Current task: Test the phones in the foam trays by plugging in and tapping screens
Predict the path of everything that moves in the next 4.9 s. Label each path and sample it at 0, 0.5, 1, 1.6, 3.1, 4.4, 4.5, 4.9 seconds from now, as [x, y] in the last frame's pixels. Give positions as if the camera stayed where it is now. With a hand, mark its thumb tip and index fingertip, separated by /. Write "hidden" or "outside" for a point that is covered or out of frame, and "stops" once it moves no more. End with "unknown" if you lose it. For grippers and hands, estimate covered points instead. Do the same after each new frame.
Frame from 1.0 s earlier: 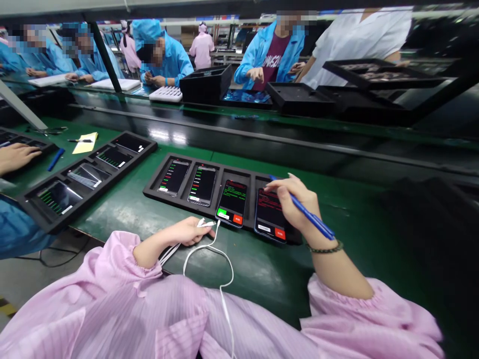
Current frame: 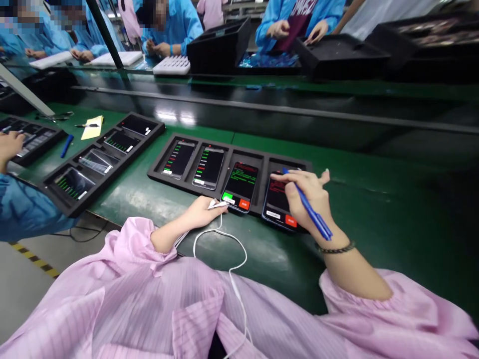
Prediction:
blue pen: [308, 207] [253, 233] [285, 229] [277, 228] [265, 219] [296, 219] stops
bunch of white cables with plugs: [206, 212] [214, 215] [216, 215] [218, 215] [218, 217] stops
left hand: [226, 209]/[224, 216] [229, 214]/[224, 222] [226, 215]/[223, 223] [226, 214]/[222, 224] [224, 219]/[218, 226] stops
right hand: [285, 184]/[275, 182] [234, 217]/[228, 207] [267, 207]/[254, 198] [260, 213]/[248, 200] [252, 203]/[245, 191] [250, 204]/[253, 218] [251, 204]/[254, 218] [259, 204]/[259, 214]

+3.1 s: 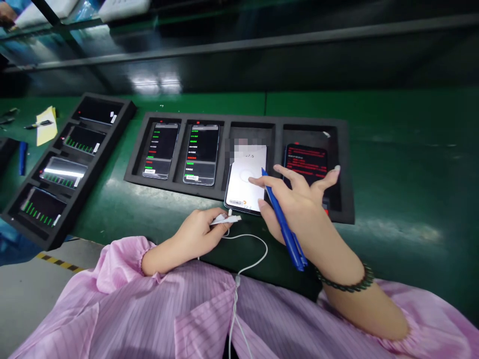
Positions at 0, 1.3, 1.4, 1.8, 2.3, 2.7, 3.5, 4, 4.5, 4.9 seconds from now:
blue pen: [283, 219] [333, 225] [333, 225] [337, 225] [278, 226] [278, 222] [276, 217] [280, 224] [282, 224] [266, 231]
left hand: [229, 223]/[223, 231] [229, 225]/[226, 231] [229, 225]/[226, 231] [229, 224]/[226, 230] [230, 227]/[232, 221] [228, 225]/[230, 226] [227, 221]/[226, 226] stops
right hand: [262, 198]/[251, 182] [261, 204]/[266, 220] [262, 204]/[267, 220] [273, 204]/[275, 216] [254, 200]/[249, 192] [254, 202]/[254, 191] [252, 200]/[255, 187] [260, 197]/[254, 189] [259, 196]/[256, 188] [251, 203]/[238, 199]

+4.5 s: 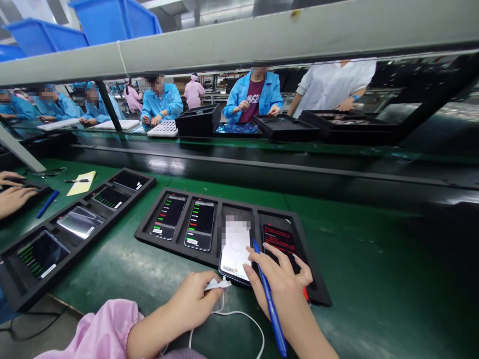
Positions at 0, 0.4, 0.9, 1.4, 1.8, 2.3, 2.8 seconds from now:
blue pen: [269, 297] [256, 302] [268, 306] [274, 316] [262, 301] [328, 242] [300, 245]
white earphone cable: [258, 334] [258, 334] [258, 334] outside outside outside outside
bunch of white cables with plugs: [213, 285] [212, 284] [206, 278] [208, 279] [220, 281] [257, 311] [261, 306]
black smartphone: [236, 249] [236, 249] [236, 249] [236, 249] [233, 244] [235, 233] [235, 233]
left hand: [221, 288]/[217, 298] [220, 286]/[218, 296] [219, 277]/[217, 287] [228, 282]/[214, 291] [219, 278]/[220, 294] [270, 319]/[279, 336] [266, 311]/[270, 324]
right hand: [247, 264]/[244, 257] [241, 269]/[231, 265] [259, 271]/[245, 268] [251, 283]/[243, 280] [244, 270]/[239, 267] [302, 221]/[303, 227] [280, 224]/[282, 228]

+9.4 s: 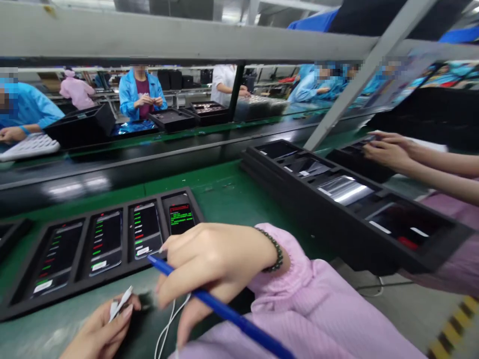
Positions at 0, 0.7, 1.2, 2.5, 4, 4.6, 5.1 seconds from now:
blue pen: [217, 307] [221, 245] [216, 236] [211, 230] [224, 227] [230, 229] [229, 229]
white earphone cable: [171, 324] [192, 295] stops
bunch of white cables with plugs: [118, 306] [117, 326] [132, 312] [139, 309] stops
left hand: [132, 302]/[136, 313] [144, 298]/[147, 312] [153, 298]/[151, 311] [152, 304]/[154, 306] [149, 303]/[150, 311] [149, 302]/[151, 308] [150, 302]/[152, 308]
right hand: [172, 310]/[165, 307] [198, 241]/[193, 240] [194, 227]/[192, 228] [194, 229]/[192, 231] [199, 218]/[196, 226] [196, 239]/[212, 242] [193, 239]/[214, 242]

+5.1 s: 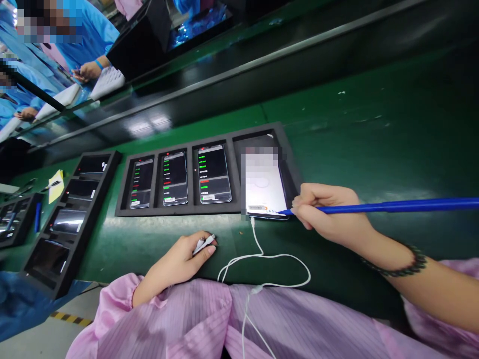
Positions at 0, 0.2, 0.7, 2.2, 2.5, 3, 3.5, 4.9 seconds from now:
blue pen: [374, 207] [377, 204] [335, 215] [335, 211] [341, 213] [327, 222] [354, 237] [320, 224]
white earphone cable: [281, 282] [281, 282] [281, 282] [281, 282] [281, 282] [281, 282] [281, 282] [306, 317]
bunch of white cables with plugs: [202, 245] [202, 245] [202, 246] [202, 246] [202, 246] [202, 246] [193, 248] [244, 231]
left hand: [213, 247]/[214, 248] [213, 246]/[214, 248] [213, 247]/[214, 249] [213, 248]/[214, 251] [213, 248]/[214, 250] [214, 247]/[214, 250] [217, 246]/[212, 243] [256, 221]/[247, 226]
right hand: [280, 204]/[317, 216] [287, 190]/[304, 199] [284, 188]/[269, 187] [295, 191]/[274, 183] [297, 192]/[275, 180] [282, 211]/[264, 190] [297, 211]/[278, 202] [271, 215]/[272, 193]

